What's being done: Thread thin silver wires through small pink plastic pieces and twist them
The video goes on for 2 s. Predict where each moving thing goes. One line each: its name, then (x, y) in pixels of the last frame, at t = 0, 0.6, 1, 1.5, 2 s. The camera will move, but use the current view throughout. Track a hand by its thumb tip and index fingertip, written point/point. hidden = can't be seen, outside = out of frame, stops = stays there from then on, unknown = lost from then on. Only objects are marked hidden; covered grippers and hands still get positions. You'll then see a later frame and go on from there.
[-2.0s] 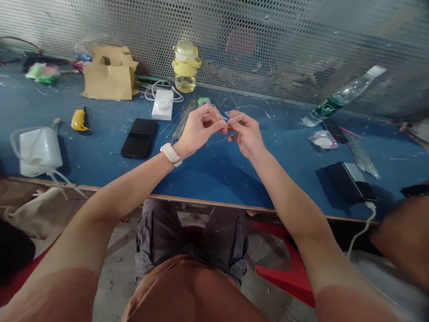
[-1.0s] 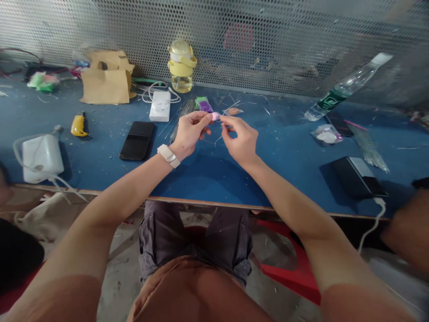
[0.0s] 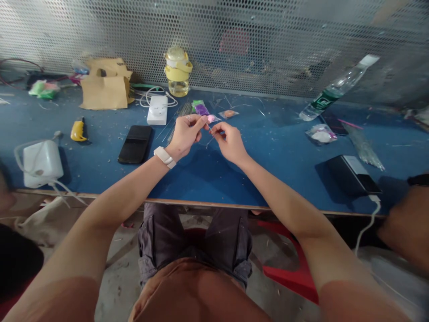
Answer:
thin twisted silver wire: (208, 136) (204, 142) (201, 146) (200, 149) (203, 142)
left hand: (213, 112)/(207, 127) (214, 113)/(208, 129) (222, 120)/(210, 135) (222, 132)/(212, 141) (208, 111)/(207, 125)
right hand: (212, 131)/(211, 134) (199, 141)/(210, 137) (202, 142)/(202, 147) (202, 143)/(206, 153) (207, 135)/(209, 141)

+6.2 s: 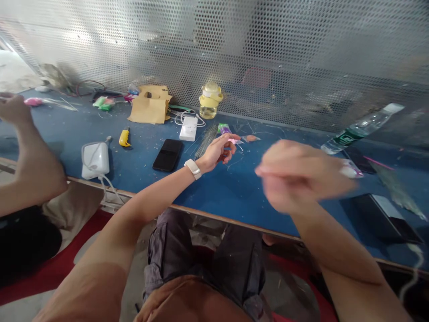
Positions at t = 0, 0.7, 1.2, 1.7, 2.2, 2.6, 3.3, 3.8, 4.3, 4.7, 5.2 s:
thin twisted silver wire: (235, 152) (233, 160) (235, 160) (236, 157) (239, 151) (242, 152) (246, 149) (241, 150) (240, 160) stops
left hand: (230, 134)/(239, 140) (237, 135)/(236, 148) (241, 143)/(233, 146) (239, 139)/(229, 142) (236, 135)/(227, 140) (238, 132)/(232, 142) (235, 127)/(238, 143) (232, 145)/(231, 149) (235, 152)/(239, 150) (233, 151)/(238, 150) (230, 151)/(235, 151)
right hand: (238, 169)/(241, 156) (235, 161)/(230, 160) (236, 157)/(238, 157) (243, 151)/(241, 154) (250, 145)/(243, 144) (247, 147)/(240, 147) (256, 142)/(249, 147) (252, 145)/(246, 147) (244, 150)/(242, 150) (244, 151)/(244, 154) (236, 154)/(235, 156)

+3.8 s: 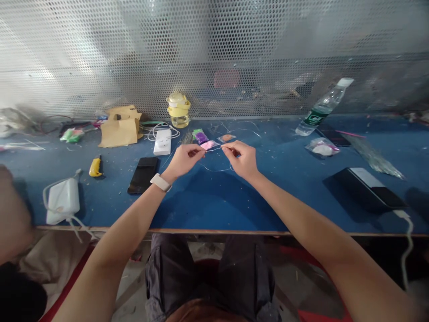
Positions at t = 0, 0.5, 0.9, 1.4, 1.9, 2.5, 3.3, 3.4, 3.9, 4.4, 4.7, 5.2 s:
thin twisted silver wire: (214, 154) (216, 164) (218, 166) (216, 167) (220, 171) (223, 174) (219, 169) (218, 168) (216, 167) stops
left hand: (205, 151)/(206, 155) (209, 157)/(214, 154) (207, 156)/(213, 154) (205, 157)/(211, 156) (212, 159)/(211, 162) (215, 162)/(212, 166) (209, 156)/(212, 153) (209, 155)/(212, 152) (209, 155)/(210, 156) (207, 156)/(208, 156) (207, 155)/(209, 157) (209, 157)/(210, 160)
right hand: (222, 148)/(220, 150) (216, 154)/(215, 154) (216, 155)/(217, 158) (210, 160)/(210, 162) (214, 158)/(214, 160) (215, 151)/(215, 156) (212, 156)/(211, 161) (212, 155)/(211, 161) (215, 155)/(211, 162) (214, 158)/(211, 163) (213, 159)/(213, 161) (216, 161)/(211, 161)

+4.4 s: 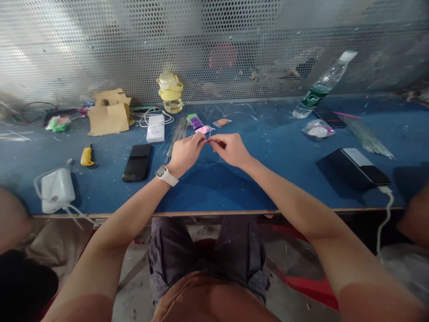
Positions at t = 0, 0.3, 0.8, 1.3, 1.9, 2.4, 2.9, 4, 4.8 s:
thin twisted silver wire: (211, 151) (210, 151) (210, 153) (211, 154) (210, 154) (211, 153) (215, 153) (219, 159) (221, 160)
left hand: (202, 141)/(203, 141) (202, 140)/(204, 142) (204, 142)/(205, 145) (205, 143)/(207, 145) (203, 143)/(206, 144) (204, 142)/(207, 143) (205, 142)/(209, 146) (209, 148)/(213, 146) (210, 148)/(210, 144)
right hand: (209, 143)/(206, 147) (209, 143)/(209, 146) (211, 146)/(206, 146) (218, 144)/(209, 144) (203, 155)/(209, 138) (208, 141)/(208, 147) (212, 138)/(213, 147) (210, 133)/(215, 143) (208, 132)/(215, 145)

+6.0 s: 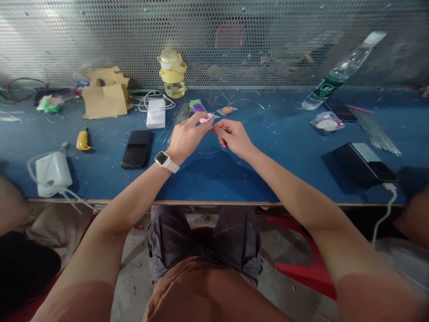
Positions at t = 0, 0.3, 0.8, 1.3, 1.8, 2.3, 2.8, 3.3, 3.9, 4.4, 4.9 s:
left hand: (207, 126)/(213, 123) (205, 126)/(214, 126) (209, 129)/(213, 130) (216, 128)/(212, 130) (214, 134)/(212, 135) (210, 131)/(211, 135) stops
right hand: (209, 124)/(212, 133) (210, 125)/(212, 133) (213, 129)/(213, 134) (214, 130)/(214, 130) (209, 141)/(213, 132) (211, 135)/(213, 136) (212, 125)/(219, 127) (210, 133)/(212, 133) (217, 138)/(211, 135) (214, 138)/(213, 139) (208, 137)/(212, 137)

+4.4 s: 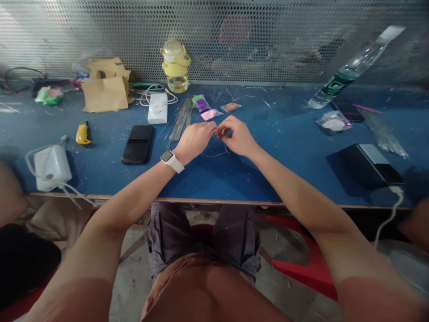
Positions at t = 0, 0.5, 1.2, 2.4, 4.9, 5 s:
thin twisted silver wire: (219, 145) (218, 145) (218, 138) (220, 143) (207, 134) hidden
left hand: (212, 130)/(213, 135) (211, 129)/(213, 135) (212, 125)/(214, 131) (211, 129)/(214, 134) (232, 196)/(253, 206) (244, 151)/(247, 163)
right hand: (217, 135)/(216, 136) (211, 133)/(215, 134) (214, 125)/(219, 124) (212, 136)/(219, 134) (213, 124)/(219, 130) (214, 123)/(218, 131)

